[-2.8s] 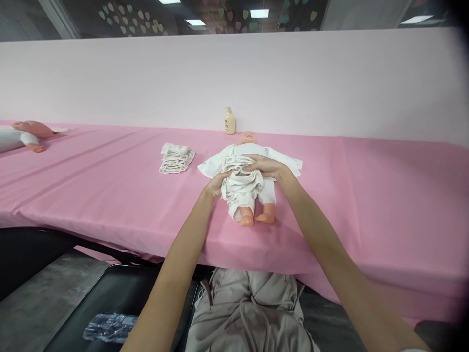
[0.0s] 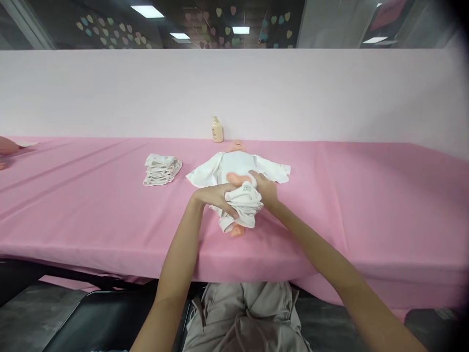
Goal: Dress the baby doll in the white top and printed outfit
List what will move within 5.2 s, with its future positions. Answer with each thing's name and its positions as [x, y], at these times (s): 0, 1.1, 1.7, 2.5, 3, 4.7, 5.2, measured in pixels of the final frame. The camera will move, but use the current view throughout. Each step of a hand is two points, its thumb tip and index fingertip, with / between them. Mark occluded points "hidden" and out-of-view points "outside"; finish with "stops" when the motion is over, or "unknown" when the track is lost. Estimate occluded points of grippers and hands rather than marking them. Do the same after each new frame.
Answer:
baby doll: [237, 171] hidden [239, 174] [237, 169] [237, 169] [245, 167] [243, 170]
printed baby pants: [241, 205] [252, 201] [249, 197] [245, 196] [242, 191] [260, 191] [250, 192]
left hand: [230, 218]/[242, 204] [254, 186]/[252, 187] [261, 214]/[268, 218] [244, 165]/[242, 172] [243, 163]/[231, 169] [225, 160]/[231, 164] [227, 157]/[223, 166]

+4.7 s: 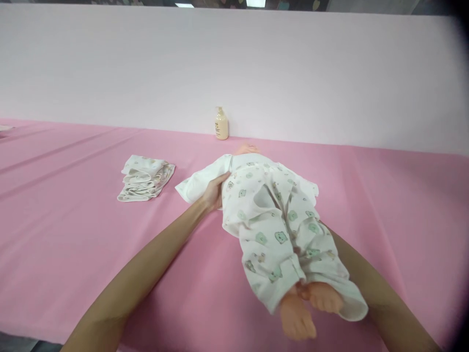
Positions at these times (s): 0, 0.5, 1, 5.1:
printed baby pants: [281, 227] [265, 225] [263, 231] [264, 243]
left hand: [232, 174]/[239, 180] [234, 171]/[229, 182] [234, 176]/[230, 183] [264, 179]/[267, 180]

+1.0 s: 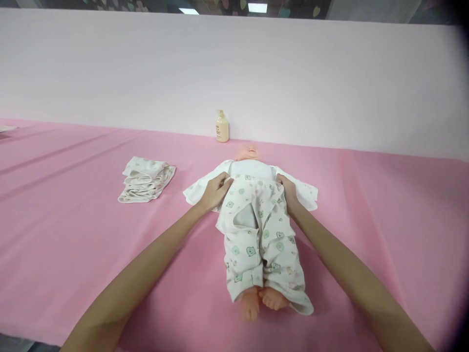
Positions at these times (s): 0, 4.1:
printed baby pants: [260, 235] [261, 246]
left hand: [232, 179]/[229, 186] [261, 184]/[264, 185]
right hand: [277, 177]/[282, 187] [254, 158]/[254, 164]

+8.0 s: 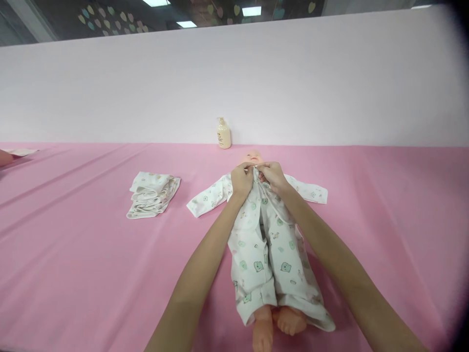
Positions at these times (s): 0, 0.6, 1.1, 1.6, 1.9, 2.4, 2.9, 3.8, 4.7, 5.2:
left hand: [251, 168]/[256, 166] [251, 168]/[254, 167] [250, 170]/[252, 165] [251, 170]/[252, 165] [250, 171]/[251, 164] [247, 172]/[250, 168] [251, 184]/[256, 186] [256, 185]/[258, 183] [254, 182]/[255, 177] [252, 182]/[256, 176]
right hand: [258, 168]/[255, 169] [255, 168]/[255, 170] [257, 168]/[256, 170] [255, 171]/[254, 172] [254, 172]/[254, 174] [256, 171]/[253, 173] [262, 180]/[259, 182] [263, 180]/[259, 171] [265, 182]/[255, 176] [261, 185]/[256, 173]

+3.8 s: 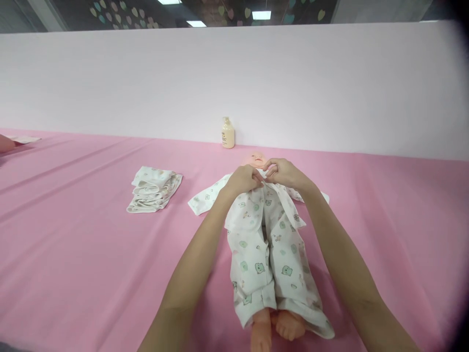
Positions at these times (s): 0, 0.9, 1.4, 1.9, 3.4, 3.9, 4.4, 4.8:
right hand: [267, 182]/[264, 172] [269, 183]/[260, 177] [264, 186]/[261, 174] [267, 190]/[273, 190] [269, 195]/[264, 195] [264, 197]/[264, 198] [259, 201]/[262, 200] [260, 204]/[261, 204]

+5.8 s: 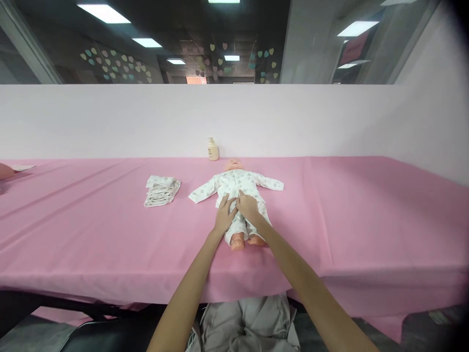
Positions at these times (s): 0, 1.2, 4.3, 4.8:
left hand: [237, 207]/[236, 199] [252, 330]/[255, 336] unknown

